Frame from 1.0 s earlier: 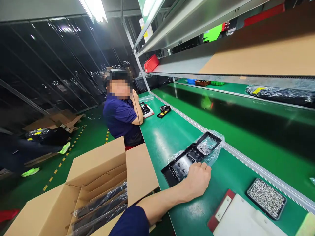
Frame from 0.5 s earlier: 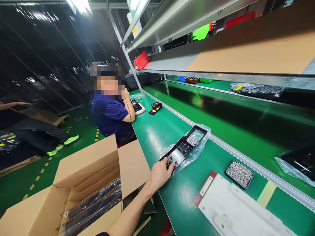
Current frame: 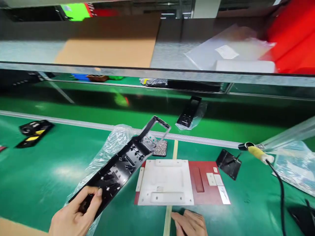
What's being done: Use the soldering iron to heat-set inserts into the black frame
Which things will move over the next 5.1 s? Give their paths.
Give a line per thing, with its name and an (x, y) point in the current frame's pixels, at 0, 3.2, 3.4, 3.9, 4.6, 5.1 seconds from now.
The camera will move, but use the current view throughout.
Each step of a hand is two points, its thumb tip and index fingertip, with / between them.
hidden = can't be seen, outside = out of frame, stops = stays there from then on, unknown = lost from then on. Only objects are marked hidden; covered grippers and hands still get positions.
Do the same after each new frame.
long black plastic frame: (125, 164) (181, 179) stops
yellow-handled soldering iron: (256, 153) (256, 153) (256, 153) (264, 151) (210, 163) (179, 175)
left hand: (100, 195)/(95, 199) (160, 148)/(160, 152) (157, 149)/(159, 151) (179, 183)/(182, 185) (174, 185)/(182, 183) (175, 188)/(183, 184)
right hand: (181, 216)/(173, 214) (235, 176)/(234, 166) (240, 152)/(257, 155) (264, 149)/(265, 149) (257, 149)/(245, 152) (221, 153)/(212, 166)

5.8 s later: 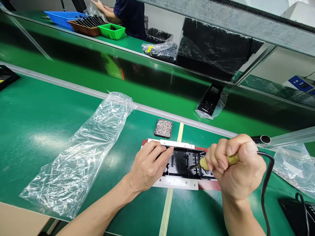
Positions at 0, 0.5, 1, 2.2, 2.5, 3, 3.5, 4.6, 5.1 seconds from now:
left hand: (167, 152)/(174, 149) (166, 151)/(172, 147) (165, 151)/(171, 146) (158, 128)/(160, 131) (159, 128)/(159, 133) (178, 142)/(179, 147) (190, 155)/(185, 157) (181, 156)/(187, 156) (172, 142)/(179, 141)
right hand: (246, 138)/(231, 156) (240, 138)/(228, 156) (231, 139)/(222, 158) (231, 145)/(223, 165) stops

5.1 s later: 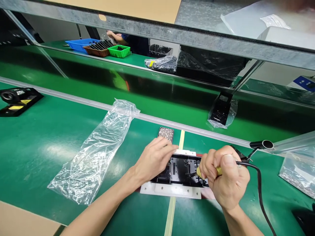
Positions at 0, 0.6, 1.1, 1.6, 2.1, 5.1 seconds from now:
yellow-handled soldering iron: (207, 172) (207, 170) (208, 174) (208, 173) (207, 174) (226, 177)
left hand: (172, 149)/(179, 148) (167, 162)/(170, 163) (167, 161)/(169, 163) (167, 162)/(169, 164) (167, 162)/(169, 164) (167, 166)/(170, 167)
right hand: (223, 151)/(217, 169) (225, 152)/(218, 169) (224, 157)/(212, 172) (226, 157)/(221, 149) (222, 158)/(215, 164) (236, 153)/(218, 173)

